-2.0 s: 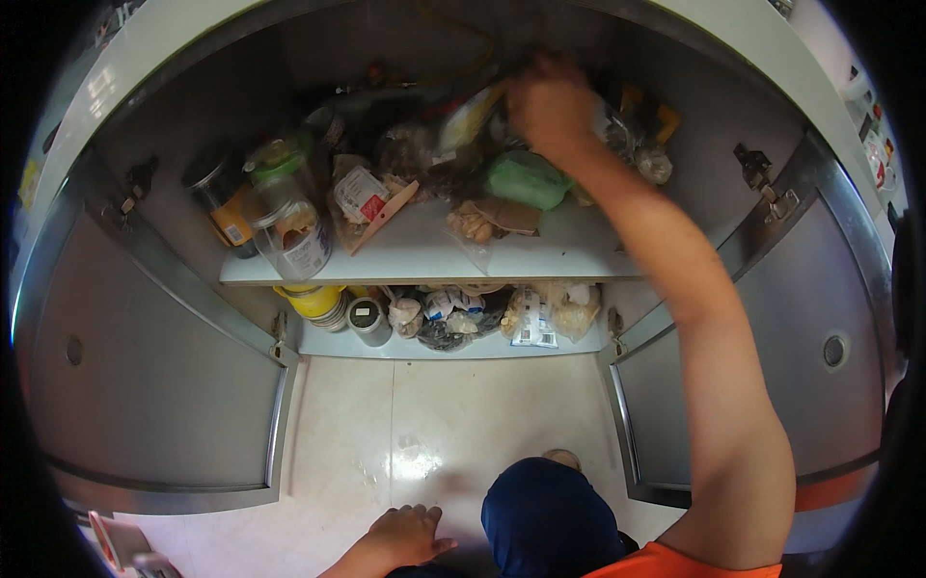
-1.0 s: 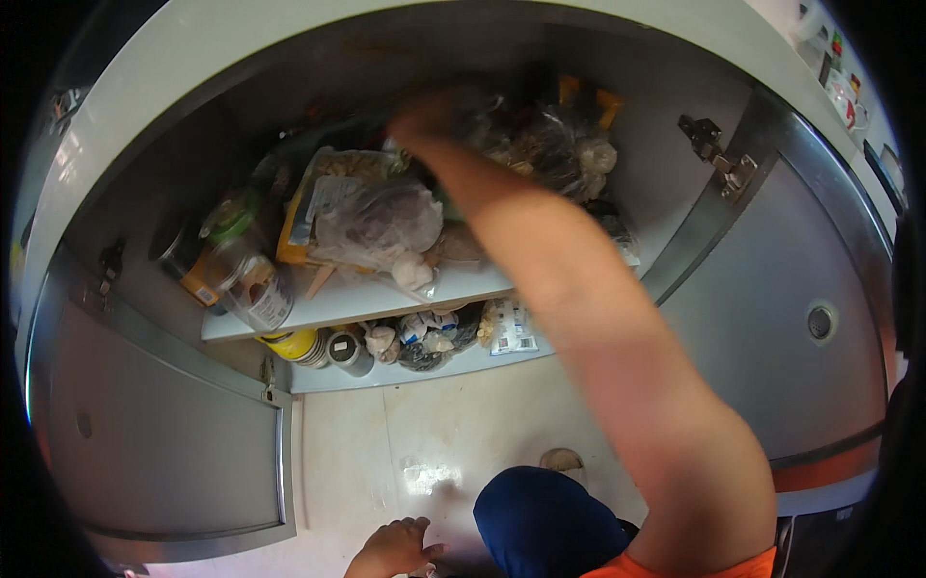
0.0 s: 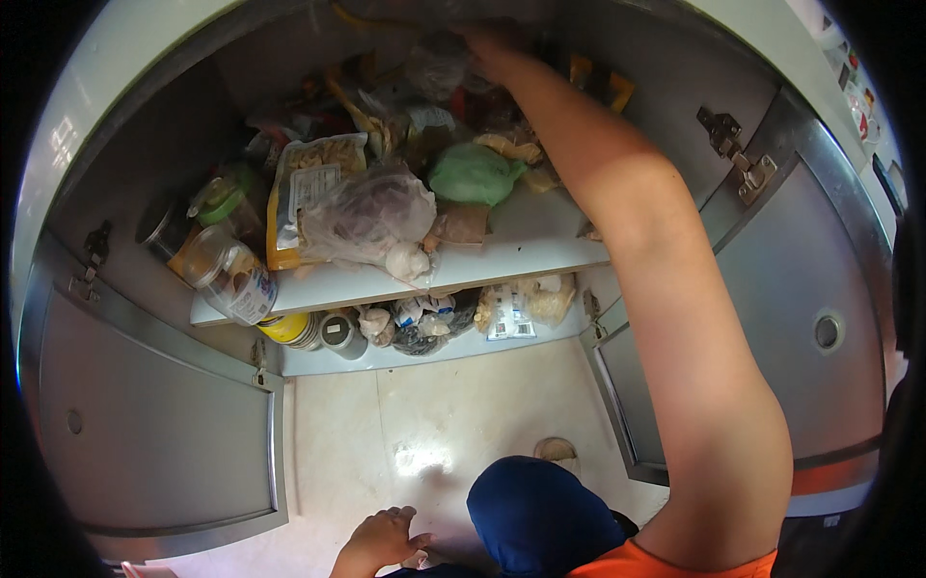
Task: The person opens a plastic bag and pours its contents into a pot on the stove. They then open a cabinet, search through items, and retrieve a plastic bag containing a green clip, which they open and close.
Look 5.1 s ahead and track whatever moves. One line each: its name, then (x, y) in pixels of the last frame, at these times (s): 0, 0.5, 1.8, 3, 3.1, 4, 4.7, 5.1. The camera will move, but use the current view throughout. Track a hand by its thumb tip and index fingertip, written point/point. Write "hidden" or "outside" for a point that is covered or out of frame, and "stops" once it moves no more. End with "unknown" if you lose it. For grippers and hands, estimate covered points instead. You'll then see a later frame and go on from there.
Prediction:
clear plastic bag of red dates: (369, 217) (369, 217) (369, 217) (369, 217) (369, 217) (370, 224) (524, 108) (516, 108)
small knotted bag of dark food: (438, 66) (417, 136) (417, 136) (417, 136) (417, 136) hidden hidden hidden
cream-colored food packet: (509, 147) (509, 147) (530, 100) (545, 131) (545, 131) hidden hidden hidden
right hand: (443, 25)/(451, 24) (479, 121)/(481, 86) (511, 80)/(521, 95) (464, 132)/(458, 108) (458, 143)/(452, 123) (402, 161)/(405, 81) (538, 75)/(536, 77) (528, 109)/(558, 91)

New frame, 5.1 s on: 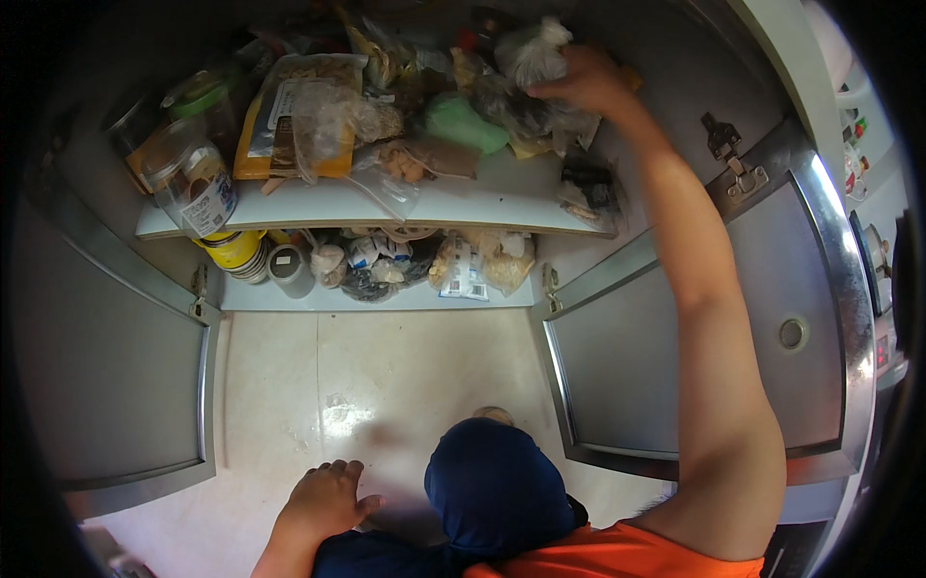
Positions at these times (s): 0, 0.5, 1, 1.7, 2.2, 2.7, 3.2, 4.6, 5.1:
clear plastic bag of red dates: (532, 65) (329, 317) (287, 368) (273, 386) (297, 399) (374, 421) (339, 394) (369, 416) (370, 416)
green clip: hidden (268, 283) (240, 334) (271, 377) (260, 367) hidden hidden hidden hidden
left hand: (383, 502)/(354, 475) (319, 434)/(307, 376) (264, 422)/(249, 392) (261, 431)/(235, 406) (248, 419)/(243, 399) (336, 427)/(333, 416) (324, 419)/(314, 427) (380, 467)/(378, 455) (407, 492)/(412, 480)
right hand: (537, 73)/(568, 65) (355, 304)/(329, 273) (300, 346)/(283, 340) (320, 356)/(276, 313) (352, 311)/(350, 297) (319, 401)/(302, 385) (338, 427)/(325, 409) (401, 455)/(363, 411) (390, 455)/(387, 458)

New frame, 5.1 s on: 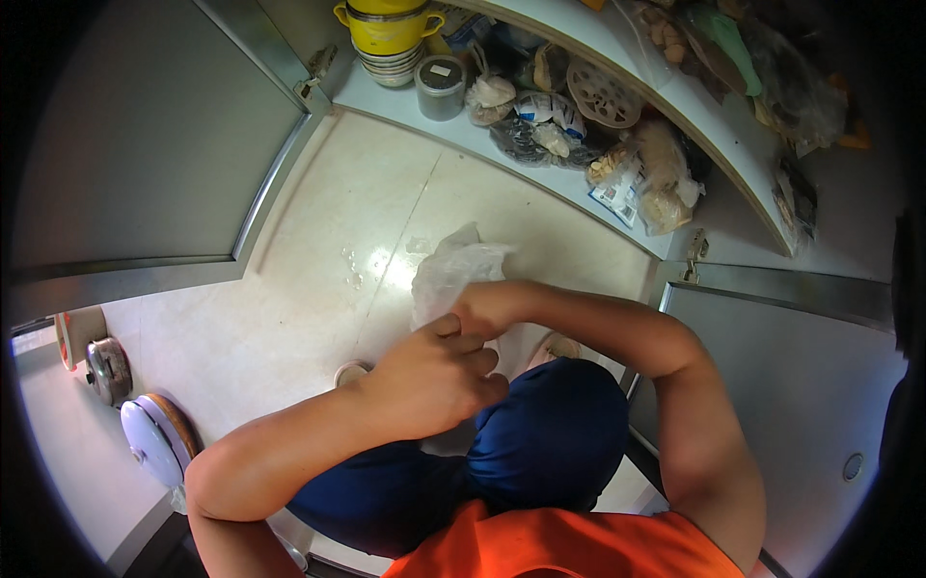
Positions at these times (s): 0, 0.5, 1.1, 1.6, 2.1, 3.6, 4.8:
clear plastic bag of red dates: (456, 282) (454, 274) (463, 253) (439, 262) (442, 270) (411, 296) (424, 274)
left hand: (472, 397)/(485, 385) (437, 376)/(434, 373) (434, 314)/(463, 279) (379, 340)/(402, 320) (397, 344)/(396, 338) (393, 298)/(398, 287) (419, 272)/(414, 277)
right hand: (462, 337)/(455, 338) (455, 312)/(450, 304) (470, 250)/(460, 256) (459, 273)/(463, 247) (460, 242)/(463, 239) (426, 313)/(445, 297) (492, 288)/(483, 274)

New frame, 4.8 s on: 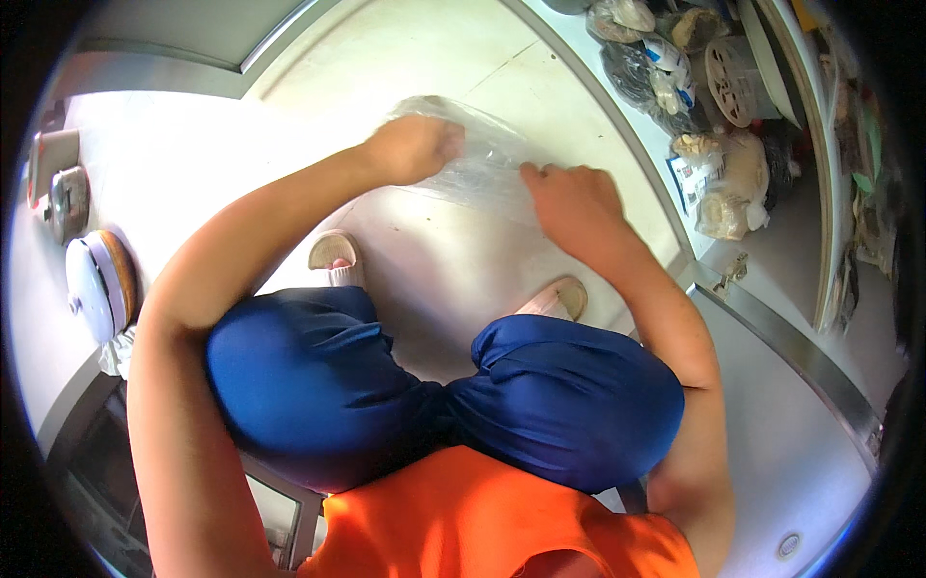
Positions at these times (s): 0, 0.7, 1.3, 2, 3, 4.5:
clear plastic bag of red dates: (470, 156) (500, 164) (497, 143) (504, 160) (504, 164) (475, 176)
green clip: hidden (547, 222) (541, 164) (517, 188) (499, 194) (435, 208)
left hand: (466, 152)/(455, 156) (479, 107)/(493, 120) (476, 147)/(474, 109) (456, 202)/(466, 196) (472, 103)/(464, 130) (463, 151)/(454, 140)
right hand: (542, 204)/(537, 184) (573, 221)/(554, 201) (535, 150)/(552, 115) (547, 154)/(552, 149) (580, 150)/(575, 138) (515, 159)/(527, 161)

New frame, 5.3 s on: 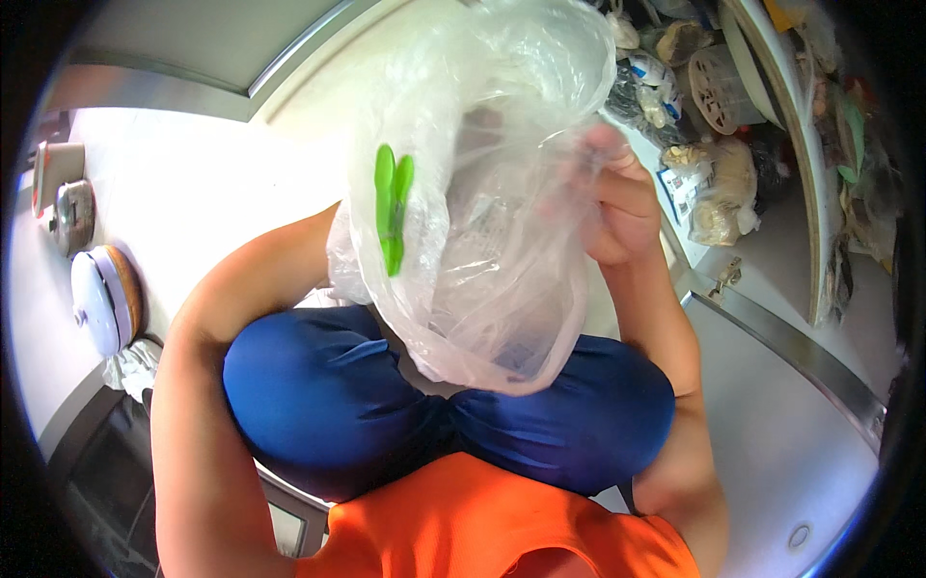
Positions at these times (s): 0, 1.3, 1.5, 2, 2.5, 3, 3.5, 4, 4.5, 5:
clear plastic bag of red dates: (477, 202) (448, 232) (436, 226) (437, 239) (456, 235) (456, 246) (487, 223) (488, 230) (489, 241) (507, 229)
green clip: (392, 207) (552, 135) stops
handful of red dates: hidden hidden hidden hidden hidden hidden (516, 233) (518, 219) (520, 226) (564, 231)
left hand: (438, 160)/(463, 174) (445, 145)/(442, 124) (454, 174)/(448, 157) (443, 188)/(453, 166) (446, 205)/(466, 158) (461, 225)/(491, 173) (446, 182)/(436, 139) (490, 216)/(476, 191) (492, 235)/(510, 209) (497, 195)/(497, 190)
right hand: (583, 183)/(579, 141) (523, 221)/(509, 192) (520, 226)/(506, 195) (492, 227)/(486, 211) (504, 222)/(497, 199) (522, 214)/(500, 199) (524, 210)/(513, 209) (530, 199)/(506, 197) (524, 196)/(505, 200) (573, 197)/(559, 197)

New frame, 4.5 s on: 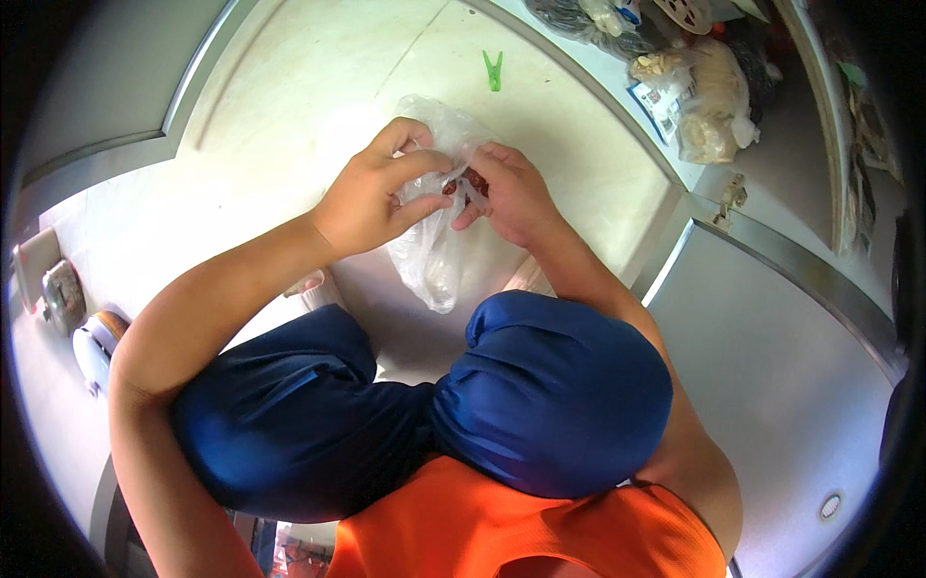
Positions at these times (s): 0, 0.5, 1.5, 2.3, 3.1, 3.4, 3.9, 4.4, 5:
clear plastic bag of red dates: (434, 210) (452, 191) (421, 181) (415, 103) (353, 135) (365, 99) (407, 94) (387, 86) (384, 64)
handful of red dates: (469, 184) (524, 177) (426, 105) hidden (536, 54) hidden hidden hidden hidden
left hand: (435, 202)/(447, 168) (424, 156)/(427, 150) (386, 117)/(393, 108) (427, 165)/(435, 142) (335, 97)/(348, 74) (329, 48)/(353, 39) (323, 50)/(335, 10) (298, 29)/(330, 21) (273, 25)/(308, 12)
right hand: (465, 148)/(446, 157) (526, 135)/(511, 139) (404, 103)/(407, 108) (388, 170)/(394, 121) (421, 142)/(454, 58) (392, 177)/(389, 74) (449, 123)/(468, 76) (465, 109)/(452, 83) (432, 103)/(438, 46)

